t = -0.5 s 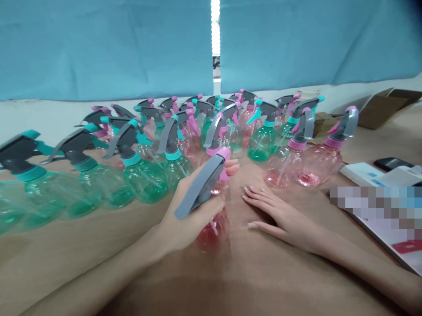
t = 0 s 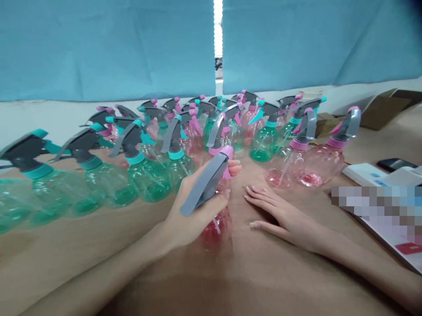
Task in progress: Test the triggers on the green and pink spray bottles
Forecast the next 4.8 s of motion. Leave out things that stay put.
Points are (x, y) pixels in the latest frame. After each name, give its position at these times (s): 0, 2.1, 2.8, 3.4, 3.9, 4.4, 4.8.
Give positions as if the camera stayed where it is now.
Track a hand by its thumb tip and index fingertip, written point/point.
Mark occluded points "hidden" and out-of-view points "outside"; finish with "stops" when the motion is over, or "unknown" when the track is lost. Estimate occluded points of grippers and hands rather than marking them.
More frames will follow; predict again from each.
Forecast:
pink spray bottle: (212, 205) (221, 208) (313, 229) (297, 206) (258, 160) (250, 156) (250, 155)
left hand: (229, 194)/(240, 169) (237, 195)/(247, 172) (347, 211)/(325, 195) (241, 250)/(248, 217) (244, 249)/(247, 221) (251, 245)/(253, 218) (249, 243)/(252, 218)
right hand: (252, 226)/(242, 197) (254, 230)/(243, 203) (290, 271)/(279, 203) (297, 236)/(291, 200) (256, 175)/(260, 162) (249, 168)/(253, 158) (259, 168)/(259, 145)

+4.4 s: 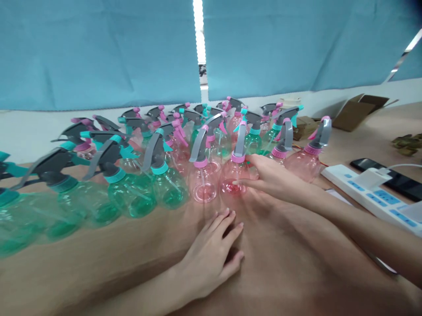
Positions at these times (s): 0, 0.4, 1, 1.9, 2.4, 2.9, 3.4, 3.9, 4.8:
pink spray bottle: (277, 156) (277, 156) (276, 161) (290, 199) (253, 268) (205, 274) (200, 261) stops
left hand: (240, 255)/(242, 227) (239, 254)/(241, 226) (237, 247)/(241, 226) (261, 236)/(259, 212) (278, 253)/(265, 208) (217, 254)/(243, 224) (216, 248)/(230, 236) (217, 239)/(235, 225) (215, 245)/(220, 238)
right hand: (236, 179)/(240, 168) (245, 179)/(245, 155) (272, 163)/(280, 151) (278, 205)/(287, 189) (223, 312)/(235, 270) (234, 283)/(222, 231) (234, 258)/(222, 224) (237, 262)/(223, 224) (241, 260)/(225, 224)

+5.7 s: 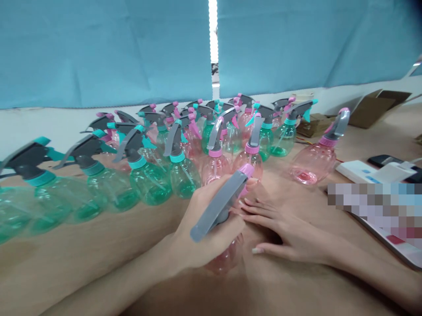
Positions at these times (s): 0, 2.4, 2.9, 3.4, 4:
right hand: (259, 254)/(239, 215) (254, 232)/(247, 203) stops

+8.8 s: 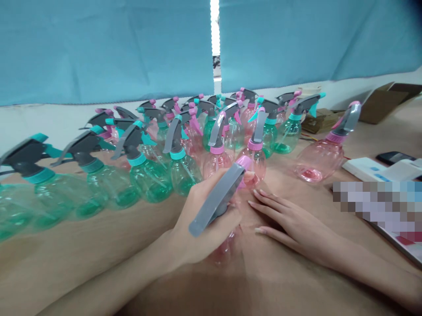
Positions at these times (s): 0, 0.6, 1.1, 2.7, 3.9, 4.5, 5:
pink spray bottle: (222, 220) (221, 220) (221, 221) (222, 221) (305, 195) (296, 158) (282, 147)
left hand: (234, 209)/(235, 204) (236, 208)/(237, 201) (235, 208)/(242, 198) (233, 205)/(234, 203) (321, 177)/(328, 163) (283, 212)/(287, 192) (281, 230)/(296, 218)
right hand: (258, 230)/(250, 202) (258, 230)/(248, 202) (259, 230)/(248, 202) (258, 230)/(250, 202) (291, 217)/(286, 185) (290, 171)/(294, 156) (277, 160)/(284, 148)

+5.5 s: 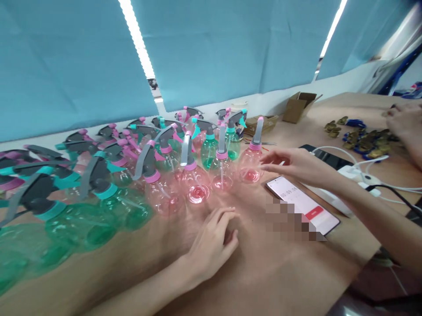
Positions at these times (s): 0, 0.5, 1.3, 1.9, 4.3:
pink spray bottle: (254, 155) (253, 155) (250, 199) (177, 274) (125, 277)
left hand: (232, 232)/(241, 220) (246, 232)/(254, 223) (226, 221)/(222, 216) (189, 254)/(186, 238) (142, 256)/(141, 255)
right hand: (258, 166)/(259, 166) (244, 172)/(248, 150) (240, 229)/(243, 191) outside/(177, 262) (202, 260)/(190, 233)

